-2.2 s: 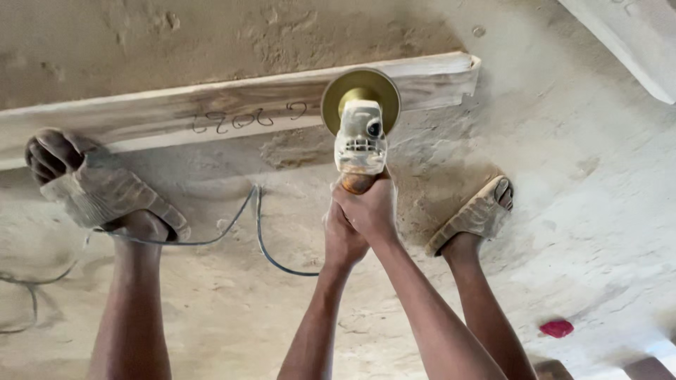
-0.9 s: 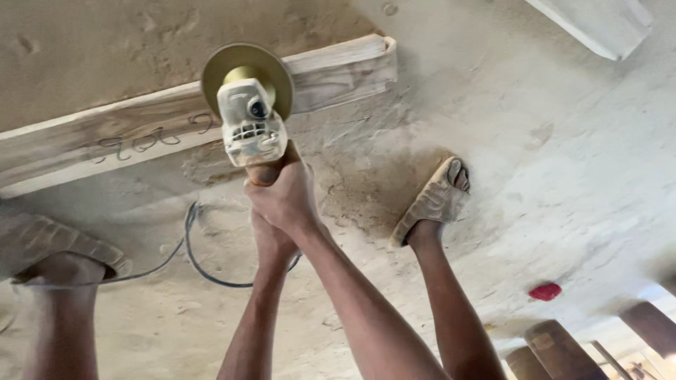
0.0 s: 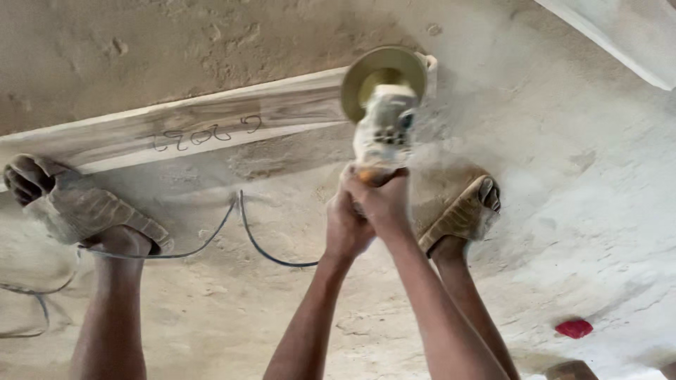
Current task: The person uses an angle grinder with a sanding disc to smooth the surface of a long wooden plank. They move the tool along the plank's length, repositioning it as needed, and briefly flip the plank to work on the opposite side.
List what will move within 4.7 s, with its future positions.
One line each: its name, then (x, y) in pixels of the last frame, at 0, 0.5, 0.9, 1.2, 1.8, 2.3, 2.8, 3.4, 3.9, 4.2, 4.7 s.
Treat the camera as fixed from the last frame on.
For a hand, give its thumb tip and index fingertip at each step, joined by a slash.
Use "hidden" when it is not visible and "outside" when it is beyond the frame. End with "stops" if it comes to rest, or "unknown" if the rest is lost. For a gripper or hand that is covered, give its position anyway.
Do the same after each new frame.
corded angle grinder with sanding disc: (383, 137) (336, 158) (418, 145) (305, 155) (428, 140) (282, 145) (445, 134) (284, 154) (400, 162) (413, 155) (305, 147)
left hand: (390, 203)/(364, 165) (354, 213)/(336, 192) (404, 211)/(381, 166) (344, 211)/(324, 191) (407, 206)/(384, 164) (336, 207)/(317, 186) (447, 203)/(423, 171) (342, 215)/(322, 192) (415, 212)/(396, 187) (417, 220)/(396, 198) (359, 209)/(338, 191)
right hand: (348, 174)/(353, 163) (314, 196)/(321, 179) (372, 176)/(382, 165) (294, 194)/(301, 170) (382, 168)/(391, 161) (282, 185)/(298, 149) (408, 167)/(414, 158) (295, 194)/(304, 164) (375, 189)/(383, 175) (388, 193)/(392, 183) (325, 188)/(332, 163)

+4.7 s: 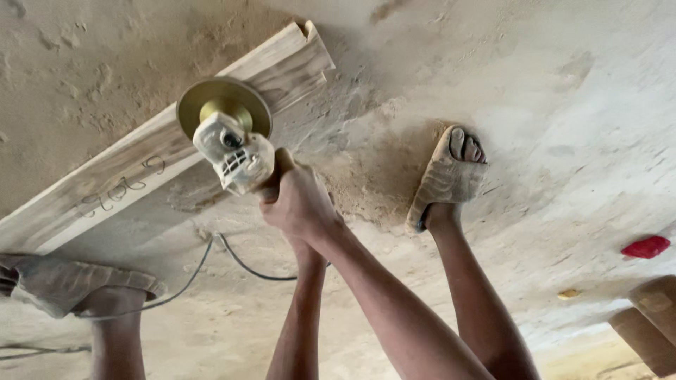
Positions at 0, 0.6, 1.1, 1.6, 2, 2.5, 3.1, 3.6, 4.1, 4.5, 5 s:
corded angle grinder with sanding disc: (239, 158) (327, 97) (264, 187) (241, 162) (409, 90) (263, 202) (165, 255) (174, 256) (181, 247) (201, 236) (236, 210)
left hand: (325, 200)/(299, 188) (379, 164)/(352, 146) (320, 235)/(298, 218) (312, 209)/(291, 194) (422, 165)/(397, 146) (318, 238)/(300, 221) (250, 273)/(236, 262) (256, 274)/(242, 263) (256, 268)/(241, 258) (269, 262)/(253, 251) (296, 246)/(277, 233)
right hand: (267, 196)/(269, 166) (326, 152)/(333, 113) (267, 227)/(272, 186) (250, 199)/(257, 169) (380, 146)/(387, 136) (258, 239)/(259, 214) (171, 280)/(174, 259) (178, 281)/(183, 261) (183, 278)/(187, 256) (205, 272)/(207, 247) (239, 249)/(242, 221)

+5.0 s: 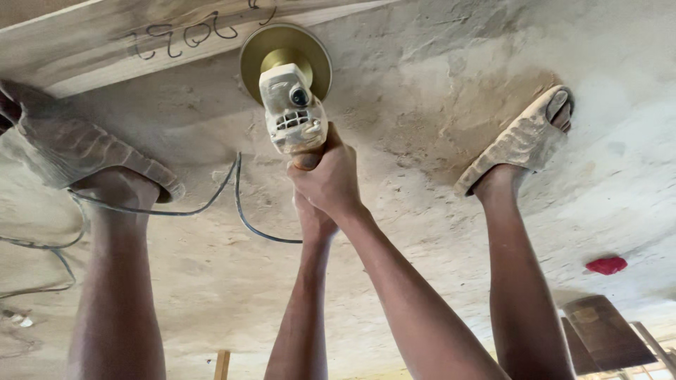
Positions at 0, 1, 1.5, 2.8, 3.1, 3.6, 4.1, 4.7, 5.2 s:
corded angle grinder with sanding disc: (295, 119) (280, 30) (516, 30) (544, 3) (524, 45) (289, 46) (430, 19) (484, 76) (344, 51)
left hand: (347, 178)/(323, 161) (349, 127)/(316, 99) (495, 129)/(463, 98) (541, 111)/(506, 71) (501, 142)/(473, 87) (345, 140)/(311, 108) (444, 113)/(416, 77) (460, 162)/(436, 107) (374, 138)/(353, 117)
right hand: (294, 162)/(305, 131) (287, 87)/(307, 43) (469, 77)/(476, 67) (492, 64)/(515, 35) (462, 90)/(465, 83) (290, 103)/(314, 61) (404, 67)/(416, 51) (432, 108)/(439, 100) (333, 104)/(363, 54)

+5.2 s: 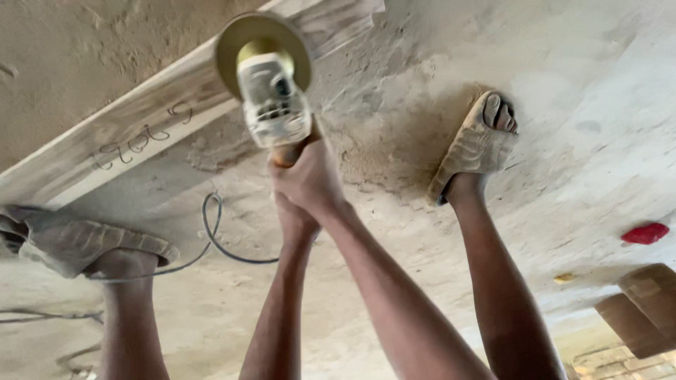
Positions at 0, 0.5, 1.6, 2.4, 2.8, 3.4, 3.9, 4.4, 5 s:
corded angle grinder with sanding disc: (275, 110) (235, 142) (318, 106) (348, 95) (396, 131) (328, 77) (389, 84) (348, 71) (340, 91)
left hand: (327, 174)/(307, 157) (335, 180)/(309, 166) (357, 172)/(337, 151) (382, 165)/(356, 138) (395, 206)/(367, 167) (376, 153)/(349, 129) (388, 162)/(364, 129) (372, 150)/(347, 130) (339, 155)/(351, 141)
right hand: (269, 161)/(286, 112) (266, 179)/(272, 143) (306, 165)/(324, 118) (328, 146)/(344, 114) (354, 170)/(359, 156) (319, 132)/(343, 77) (351, 129)/(364, 111) (324, 125)/(339, 89) (332, 143)/(350, 93)

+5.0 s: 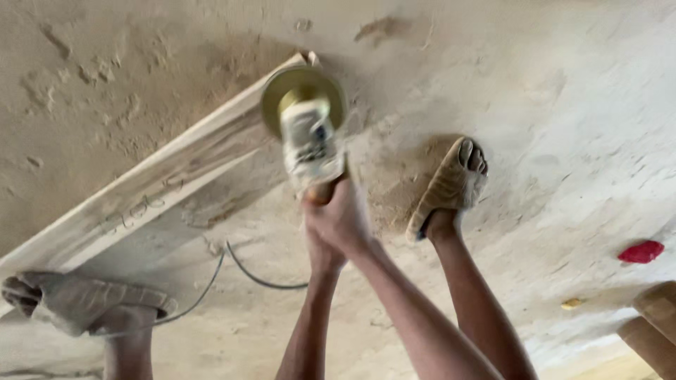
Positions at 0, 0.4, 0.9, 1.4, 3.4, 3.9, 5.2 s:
corded angle grinder with sanding disc: (313, 152) (218, 190) (414, 114) (222, 200) hidden (232, 214) (377, 225)
long dark-grained wooden plank: (103, 215) (103, 215) (103, 215) (103, 215) (103, 215) (103, 215) (139, 213)
left hand: (317, 205)/(329, 190) (292, 228)/(281, 217) (433, 192)/(403, 162) (317, 223)/(301, 211) outside (196, 318)/(172, 254) (159, 207)/(153, 191)
right hand: (306, 198)/(319, 155) (246, 225)/(254, 188) (388, 161)/(395, 145) (253, 231)/(253, 187) outside (232, 270)/(241, 236) (338, 271)/(348, 247)

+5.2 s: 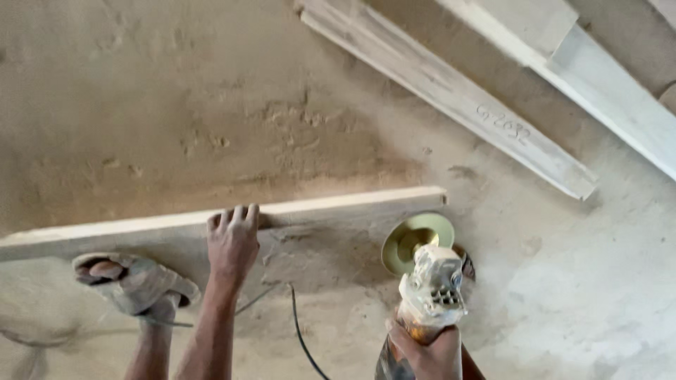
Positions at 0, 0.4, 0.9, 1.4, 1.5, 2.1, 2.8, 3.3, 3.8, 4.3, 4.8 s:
corded angle grinder with sanding disc: (431, 301) (429, 303) (433, 296) (429, 295) (411, 283) (86, 233) (384, 205) (373, 229) (98, 241) (465, 196) (539, 272)
long dark-grained wooden plank: (232, 222) (238, 217) (239, 216) (238, 182) stops
left hand: (249, 224)/(252, 211) (281, 233)/(278, 200) (309, 260)/(304, 222) (346, 237)/(325, 201) (350, 302)/(339, 256) (157, 278)/(151, 270) (385, 252)/(370, 231) (369, 284)/(349, 253) (178, 279)/(169, 270) (459, 248)/(432, 209) (320, 196)/(306, 151)
right hand: (391, 326)/(401, 310) (390, 325)/(398, 319) (393, 322)/(402, 315) (390, 318)/(400, 305) (373, 307)/(382, 292) (78, 269)/(103, 241) (359, 230)/(372, 223) (343, 251)/(353, 243) (115, 275)/(139, 250) (430, 213)/(441, 203) (500, 282)/(512, 270)

